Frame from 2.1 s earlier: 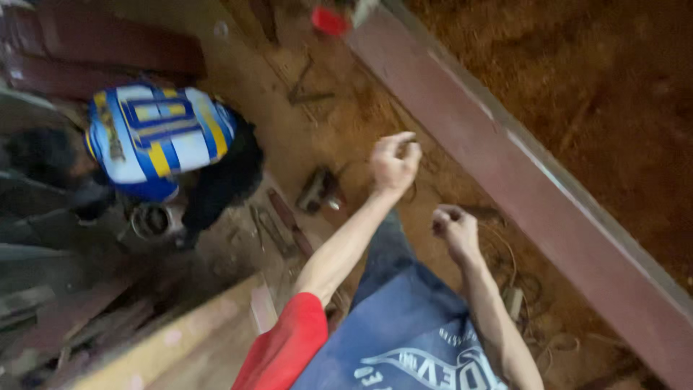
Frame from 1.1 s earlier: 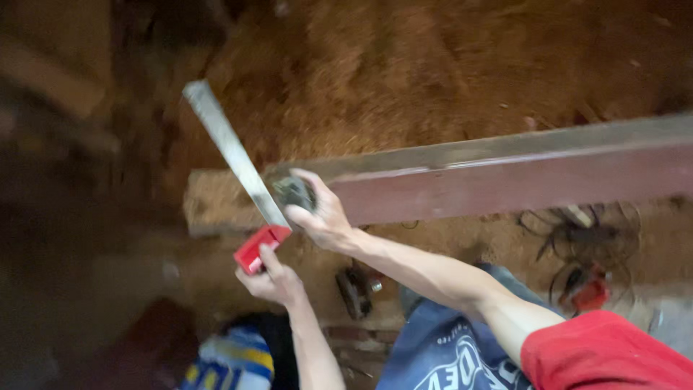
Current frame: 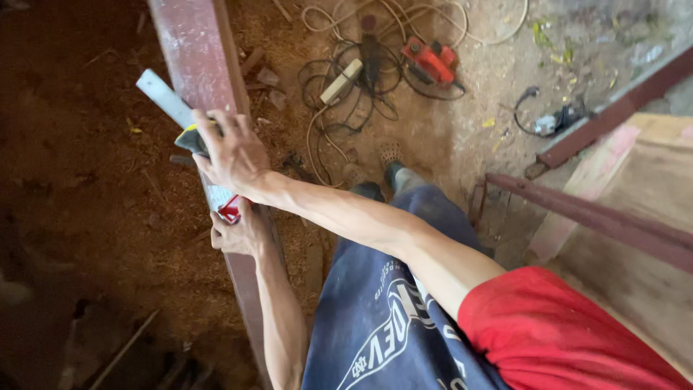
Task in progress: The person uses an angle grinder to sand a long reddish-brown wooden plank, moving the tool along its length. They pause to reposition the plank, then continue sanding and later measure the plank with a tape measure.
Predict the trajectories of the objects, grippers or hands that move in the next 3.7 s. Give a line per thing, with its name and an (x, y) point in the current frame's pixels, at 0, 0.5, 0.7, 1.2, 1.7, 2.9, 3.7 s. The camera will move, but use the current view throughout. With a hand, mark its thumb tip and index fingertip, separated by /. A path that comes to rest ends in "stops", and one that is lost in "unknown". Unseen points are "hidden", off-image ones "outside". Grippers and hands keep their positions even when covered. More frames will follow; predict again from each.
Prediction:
metal try square with red handle: (179, 113) (184, 117) (231, 160) stops
black and yellow tape measure: (197, 139) (208, 131) stops
red electric planer: (431, 63) (431, 63) (431, 63) (431, 63) (431, 63) (425, 57) (465, 52)
left hand: (242, 197)/(214, 210) (249, 187)/(224, 190) (274, 172)/(263, 167) (333, 180)/(328, 169) (353, 163)/(344, 156) (435, 119)/(428, 119) (428, 135)/(422, 136)
right hand: (196, 158)/(195, 114) (220, 150)/(220, 120) (375, 126)/(385, 118) (441, 202)/(450, 203) (466, 139)/(473, 138) (430, 76)/(435, 64) (455, 82)/(455, 85)

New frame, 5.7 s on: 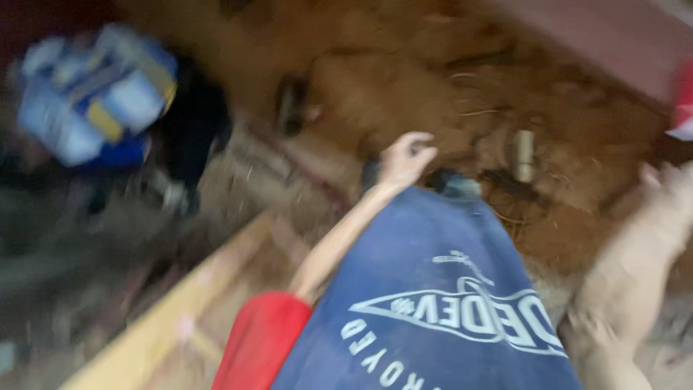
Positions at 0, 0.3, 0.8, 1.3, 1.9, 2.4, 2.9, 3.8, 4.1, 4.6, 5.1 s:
metal try square with red handle: (683, 103) (683, 103) outside outside outside outside (624, 242) (623, 317) (690, 299) outside outside
black and yellow tape measure: outside outside outside outside outside outside (641, 294) (632, 324) outside outside outside
left hand: (430, 148)/(425, 135) (458, 141)/(449, 130) (652, 96)/outside (661, 72)/outside (668, 39)/outside outside (602, 231)/(625, 234) (611, 293)/(618, 281) (660, 294)/(653, 273) outside outside

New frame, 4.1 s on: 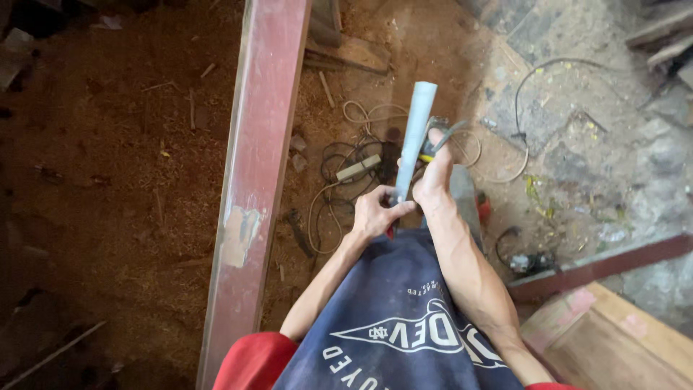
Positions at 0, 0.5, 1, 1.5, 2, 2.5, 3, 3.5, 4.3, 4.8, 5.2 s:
metal try square with red handle: (412, 154) (361, 51) outside outside outside outside outside stops
black and yellow tape measure: (434, 139) (437, 6) outside outside outside outside outside outside outside outside outside
left hand: (410, 206)/(396, 199) (405, 49)/(396, 72) outside outside outside outside outside outside/(455, 8) (540, 33)/(534, 47) (568, 33)/(564, 46) (517, 98)/(514, 111)
right hand: (437, 133)/(423, 141) (432, 14)/(432, 20) outside outside outside outside outside outside outside unknown

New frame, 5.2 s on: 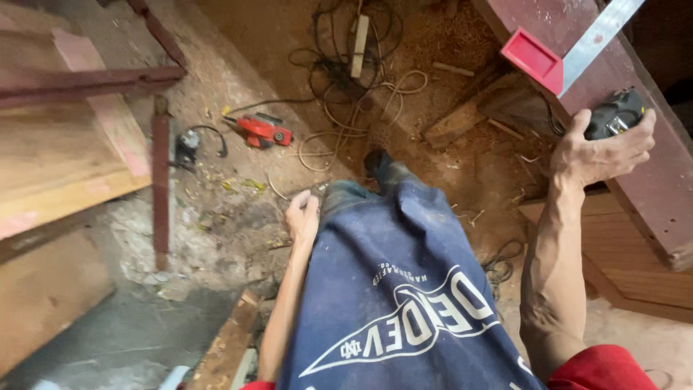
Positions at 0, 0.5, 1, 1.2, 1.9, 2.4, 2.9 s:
black and yellow tape measure: (614, 116) (609, 98) outside outside outside outside outside
left hand: (313, 196)/(307, 190) (300, 121)/(295, 114) (208, 41)/(207, 36) outside outside outside outside
right hand: (588, 126)/(656, 108) (583, 93)/(636, 94) outside outside outside outside outside

